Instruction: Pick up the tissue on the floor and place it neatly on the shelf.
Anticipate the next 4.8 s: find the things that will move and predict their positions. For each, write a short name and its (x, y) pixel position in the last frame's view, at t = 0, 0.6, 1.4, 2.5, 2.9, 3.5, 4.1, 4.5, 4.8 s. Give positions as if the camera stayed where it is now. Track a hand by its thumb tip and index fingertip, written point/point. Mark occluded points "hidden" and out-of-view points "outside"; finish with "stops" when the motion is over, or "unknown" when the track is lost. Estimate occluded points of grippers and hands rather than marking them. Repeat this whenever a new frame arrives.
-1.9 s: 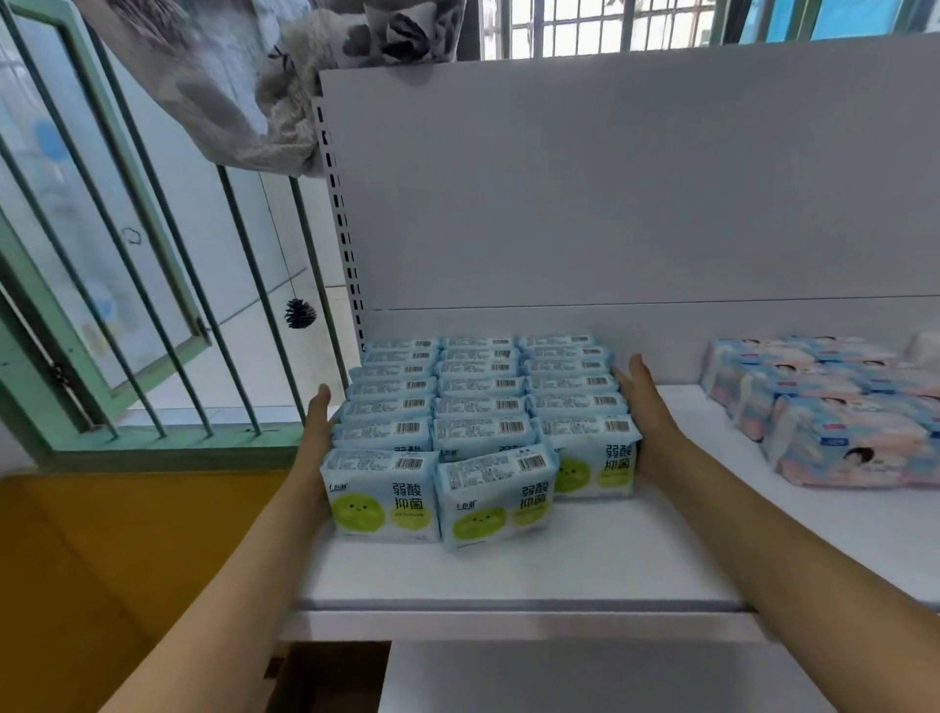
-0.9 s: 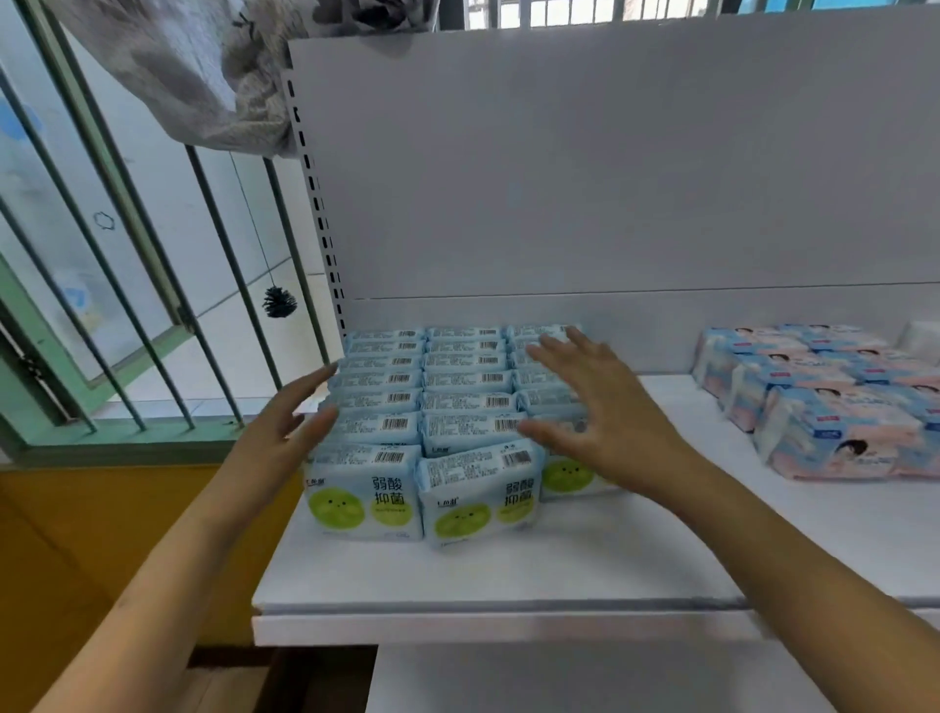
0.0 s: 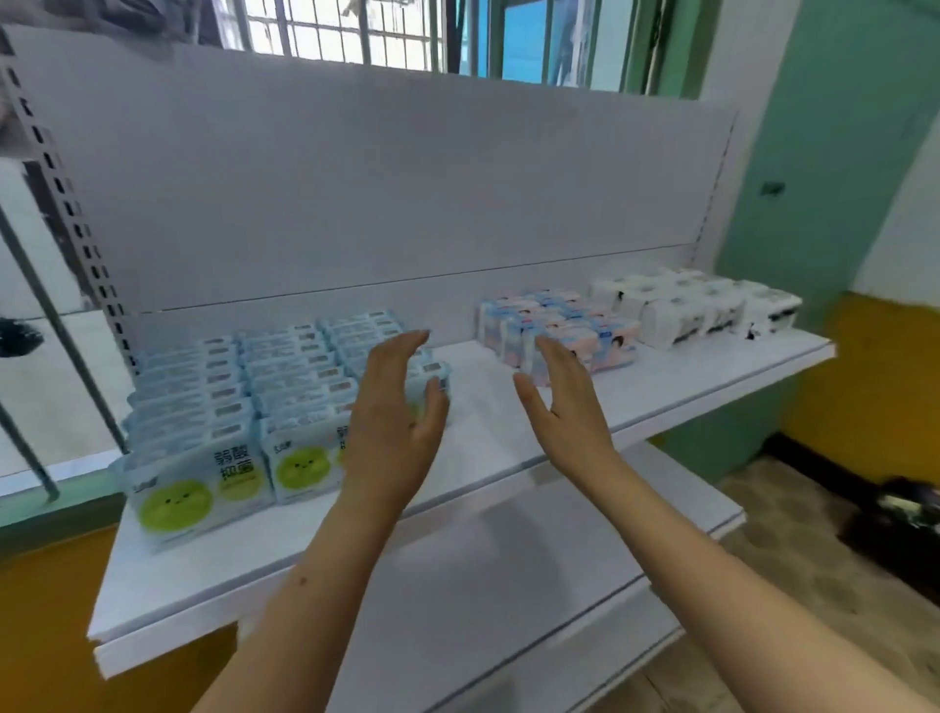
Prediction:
white tissue pack with cat print: (768, 309) (768, 309) (768, 309) (768, 309) (768, 309) (772, 309) (776, 292) (779, 324) (766, 314)
left hand: (432, 379)/(424, 334) (591, 362)/(544, 315) (508, 297)/(539, 300) (582, 329)/(539, 295) (699, 297)/(694, 277) (777, 307)/(764, 291) (803, 296)/(769, 269) (790, 333)/(773, 296) (783, 318)/(753, 299)
right hand: (518, 373)/(540, 335) (624, 356)/(651, 306) (586, 282)/(564, 298) (604, 328)/(596, 297) (727, 287)/(719, 276) (775, 320)/(783, 288) (823, 293)/(819, 272) (798, 318)/(797, 295) (786, 305)/(782, 283)

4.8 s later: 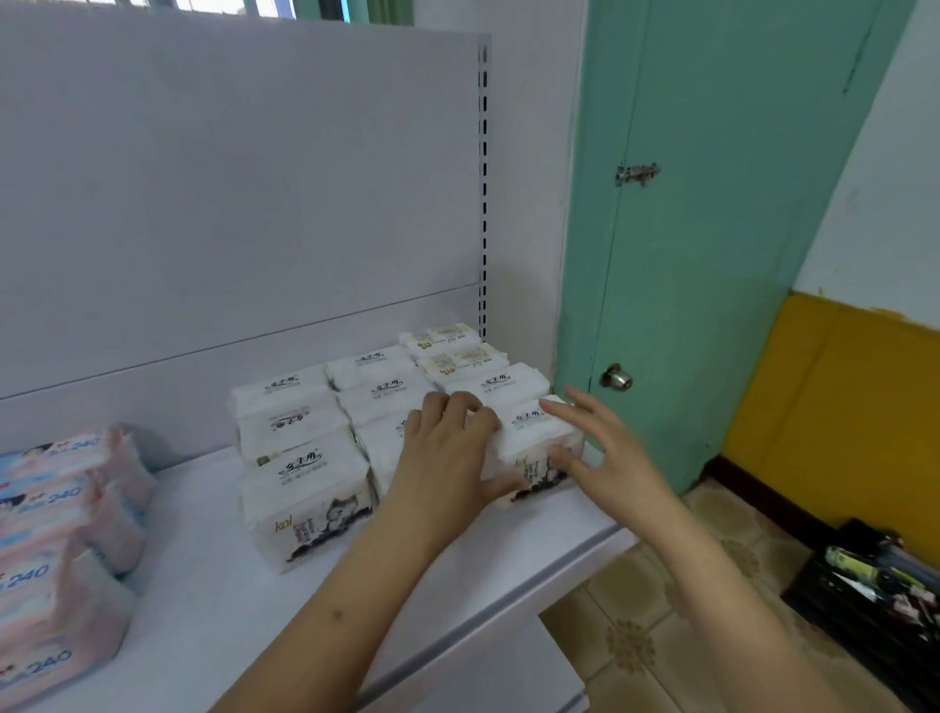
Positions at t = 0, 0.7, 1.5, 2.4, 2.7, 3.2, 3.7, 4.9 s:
white tissue pack with cat print: (464, 365) (468, 360) (482, 307) (476, 357) stops
white tissue pack with cat print: (441, 341) (441, 341) (441, 341) (441, 341) (440, 340) (453, 295) (478, 309) (452, 337)
left hand: (528, 481)/(491, 429) (451, 378)/(431, 357) (483, 330)/(456, 298) (453, 342)/(441, 336) (418, 347)/(395, 349) (457, 307)/(393, 277) (472, 329)/(449, 281) (469, 388)/(433, 349)
right hand: (545, 448)/(540, 399) (487, 358)/(487, 373) (507, 325)/(493, 328) (490, 317)/(487, 332) (457, 323)/(487, 335) (483, 288)/(481, 300) (502, 255)/(483, 274) (541, 374)/(501, 322)

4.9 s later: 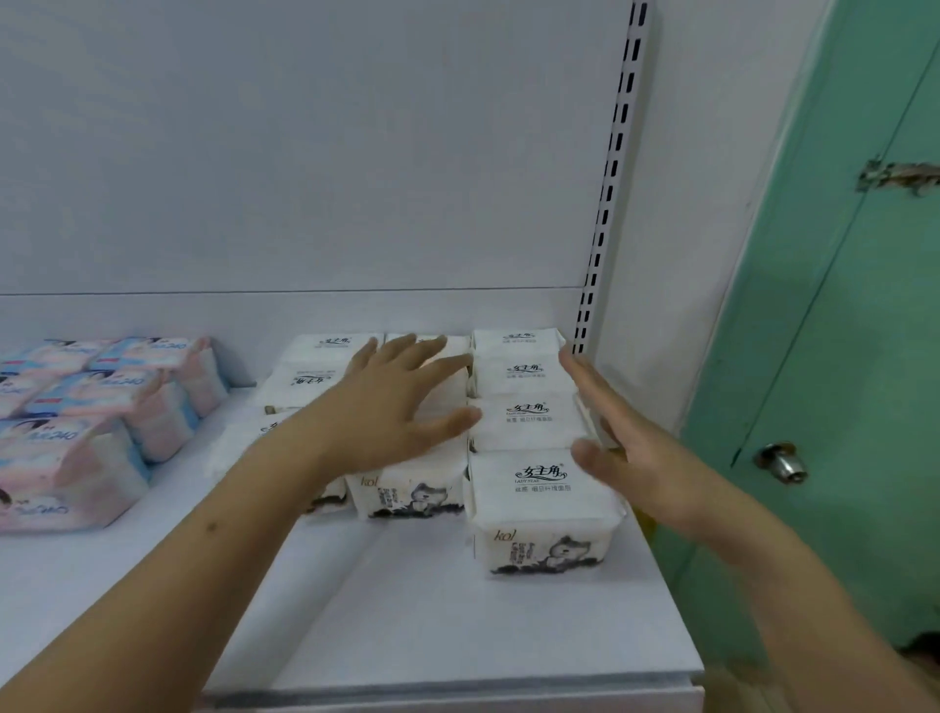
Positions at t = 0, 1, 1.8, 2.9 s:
left hand: (475, 409)/(471, 350) (264, 352)/(327, 369) (443, 503)/(450, 384) (332, 483)/(296, 355)
right hand: (556, 424)/(558, 339) (561, 341)/(539, 367) (503, 574)/(512, 417) (555, 575)/(584, 408)

